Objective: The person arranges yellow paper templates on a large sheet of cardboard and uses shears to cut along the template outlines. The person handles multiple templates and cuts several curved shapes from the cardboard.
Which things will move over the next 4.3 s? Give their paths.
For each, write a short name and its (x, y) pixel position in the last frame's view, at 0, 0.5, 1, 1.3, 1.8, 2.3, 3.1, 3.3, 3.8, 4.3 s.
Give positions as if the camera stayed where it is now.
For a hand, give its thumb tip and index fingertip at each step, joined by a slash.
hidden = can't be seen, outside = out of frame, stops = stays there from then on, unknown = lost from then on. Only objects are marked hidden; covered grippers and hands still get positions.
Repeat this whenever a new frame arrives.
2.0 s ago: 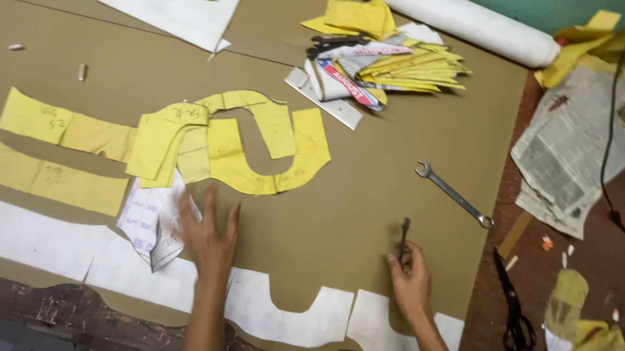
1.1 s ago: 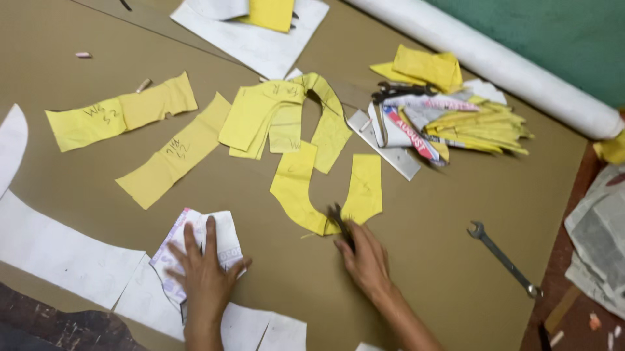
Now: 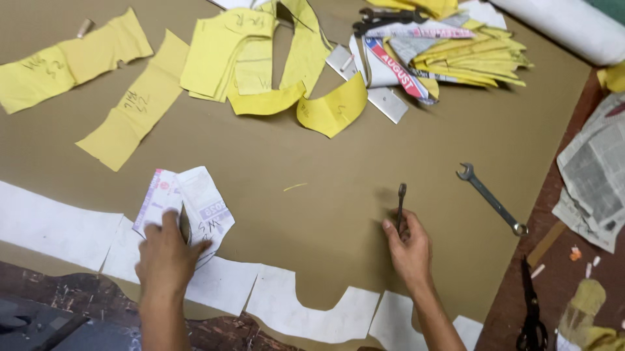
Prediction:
small dark open-ended wrench: (400, 211) (388, 213) (380, 207) (379, 212) (377, 210) (410, 247) outside outside stops
white calendar-paper template: (186, 205) (287, 93) (289, 52) (293, 26) (270, 33) hidden hidden hidden hidden hidden
bright yellow U-shaped template: (301, 105) (301, 105) (310, 100) (282, 77) (260, 88) (260, 88) hidden hidden hidden hidden
pale yellow arch-shaped template: (306, 34) (306, 34) (306, 34) outside (294, 2) (294, 2) hidden hidden hidden hidden
yellow L-shaped labelled template: (223, 49) (223, 49) (223, 49) outside (212, 13) hidden hidden hidden hidden hidden
two-tone yellow strip template: (73, 63) (73, 63) (73, 63) (73, 63) (102, 70) hidden hidden hidden hidden hidden
dull yellow strip template: (137, 102) (137, 102) (137, 102) (137, 102) (197, 116) (286, 144) (313, 222) hidden hidden hidden
white U-shaped pattern piece: (405, 331) (405, 331) (405, 331) (405, 331) (405, 331) (405, 331) outside outside outside outside
left hand: (204, 239)/(178, 214) (283, 83)/(265, 53) (300, 123)/(258, 78) (264, 41)/(225, 2) (180, 97)/(132, 71) (246, 110)/(211, 101) outside/(417, 350) outside outside outside
right hand: (387, 221)/(394, 214) (379, 222)/(389, 216) (374, 219)/(385, 209) (373, 225)/(385, 214) (373, 217)/(383, 206) (410, 265)/(415, 251) outside outside outside outside

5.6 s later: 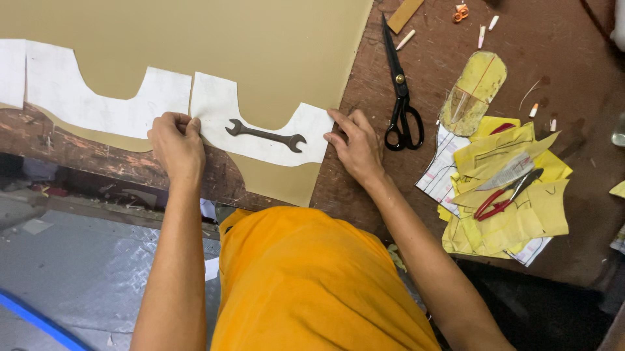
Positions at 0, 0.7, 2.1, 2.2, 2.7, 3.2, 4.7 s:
black tailor's shears: (400, 86) (400, 86) (425, 138) (418, 171) (396, 192) (391, 190) (395, 157)
white U-shaped pattern piece: (262, 144) (266, 141) (289, 128) stops
left hand: (196, 122)/(187, 123) (227, 142)/(203, 121) (320, 208)/(312, 173) (319, 208)/(310, 172) (321, 205)/(317, 173) (318, 204)/(312, 175) (318, 209)/(313, 178)
right hand: (326, 137)/(331, 110) (327, 149)/(335, 118) (449, 172)/(438, 169) (451, 196)/(438, 193) (431, 217)/(419, 205) (426, 215)/(412, 203) (443, 164)/(421, 154)

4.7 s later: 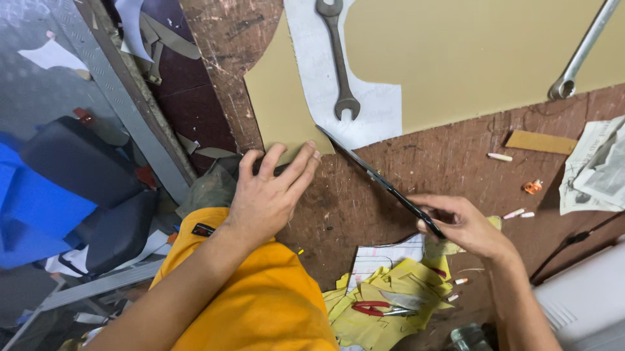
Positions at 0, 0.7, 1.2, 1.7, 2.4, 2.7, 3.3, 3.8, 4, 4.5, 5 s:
black tailor's shears: (383, 182) (359, 194) (343, 200) (331, 187) (314, 176) (314, 172) (305, 152) (298, 144) (297, 143) (293, 151) (340, 200)
tan sheet offcut: (281, 112) (281, 112) (270, 123) (271, 120) (269, 125) (269, 127) (268, 130) (265, 136) (266, 135) (147, 111) hidden
left hand: (290, 189)/(313, 155) (267, 168)/(286, 132) (265, 160)/(264, 129) (266, 164)/(254, 124) (265, 163)/(250, 125) (264, 165)/(252, 127) (264, 167)/(253, 131) (264, 170)/(255, 134) (265, 171)/(254, 135) (148, 145)/(137, 137) (294, 115)/(300, 95)
right hand: (422, 223)/(408, 199) (382, 238)/(373, 214) (358, 245)/(352, 220) (343, 237)/(338, 216) (325, 222)/(319, 202) (323, 216)/(317, 198) (318, 203)/(313, 187) (314, 197)/(312, 176) (311, 198)/(309, 178) (307, 205)/(297, 188) (344, 245)/(334, 227)

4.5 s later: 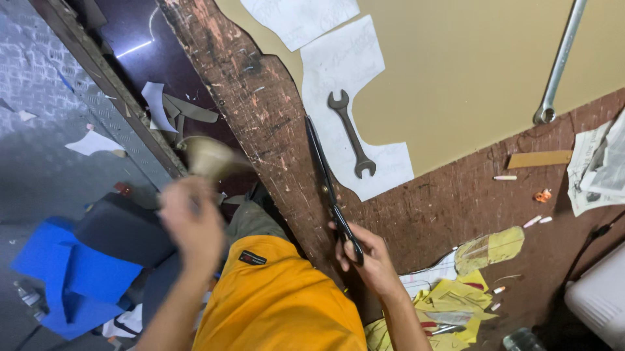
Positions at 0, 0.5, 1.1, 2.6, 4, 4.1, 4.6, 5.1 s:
black tailor's shears: (331, 195) (368, 239) (434, 235) (434, 206) (488, 147) (495, 136) (493, 130) (493, 137)
left hand: (209, 187)/(201, 181) (339, 166)/(346, 151) (393, 164)/(420, 144) (388, 160)/(415, 136) (395, 153)/(415, 127) (396, 152)/(415, 125) (391, 157)/(413, 127) (388, 143)/(397, 114)
right hand: (344, 243)/(331, 227) (374, 282)/(362, 265) (444, 274)/(428, 259) (446, 245)/(434, 228) (545, 170)/(522, 155) (551, 159)/(528, 145) (555, 148)/(534, 135) (550, 162)/(527, 146)

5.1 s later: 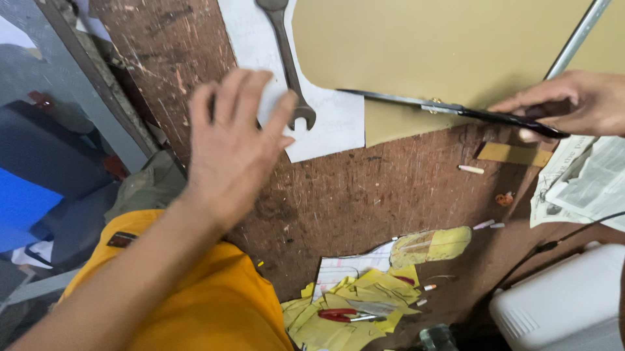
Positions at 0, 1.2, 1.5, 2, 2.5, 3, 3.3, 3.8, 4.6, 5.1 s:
black tailor's shears: (454, 109) (398, 146) (385, 156) (359, 185) (340, 200) (334, 196) (330, 195) (322, 182) (309, 171) (302, 167)
white U-shaped pattern piece: (271, 62) (271, 62) (271, 62) (265, 113) (268, 119) (265, 117) (267, 112) (267, 100) (272, 105) (282, 99)
left hand: (288, 142)/(293, 100) (280, 153)/(268, 89) (277, 146)/(269, 89) (272, 150)/(274, 86) (272, 160)/(263, 56) (276, 162)/(250, 48) (278, 159)/(251, 46) (282, 153)/(245, 45) (259, 122)/(281, 14) (267, 117)/(292, 9)
right hand: (516, 146)/(493, 121) (445, 186)/(424, 160) (423, 205)/(407, 177) (379, 234)/(370, 205) (352, 250)/(347, 223) (345, 250)/(344, 221) (340, 248)/(338, 220) (328, 240)/(328, 212) (314, 237)/(318, 208) (293, 235)/(306, 205)

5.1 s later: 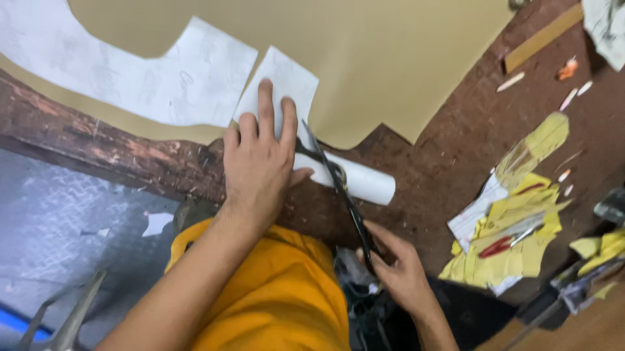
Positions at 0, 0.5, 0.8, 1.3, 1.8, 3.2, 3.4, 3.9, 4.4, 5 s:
black tailor's shears: (345, 193) (344, 197) (344, 196) (339, 194) (332, 196) (302, 182) (302, 181) (308, 180) (360, 170) (376, 138)
white U-shaped pattern piece: (305, 163) (312, 163) (313, 162) (315, 159) (331, 161) (334, 162) (335, 162) (335, 162) (328, 157) (317, 159)
left hand: (300, 171)/(285, 95) (304, 172)/(287, 95) (306, 172)/(286, 93) (306, 171)/(286, 90) (291, 140)/(298, 93) (277, 126)/(314, 88) (274, 126)/(312, 87) (275, 125)/(309, 84) (279, 119)/(302, 79) (275, 126)/(288, 80)
right hand: (361, 251)/(361, 222) (358, 257)/(365, 221) (356, 255)/(362, 222) (349, 255)/(357, 223) (332, 257)/(344, 228) (284, 238)/(295, 213) (285, 238)/(293, 212) (296, 241)/(295, 213) (386, 213)/(360, 201) (414, 171)/(396, 153)

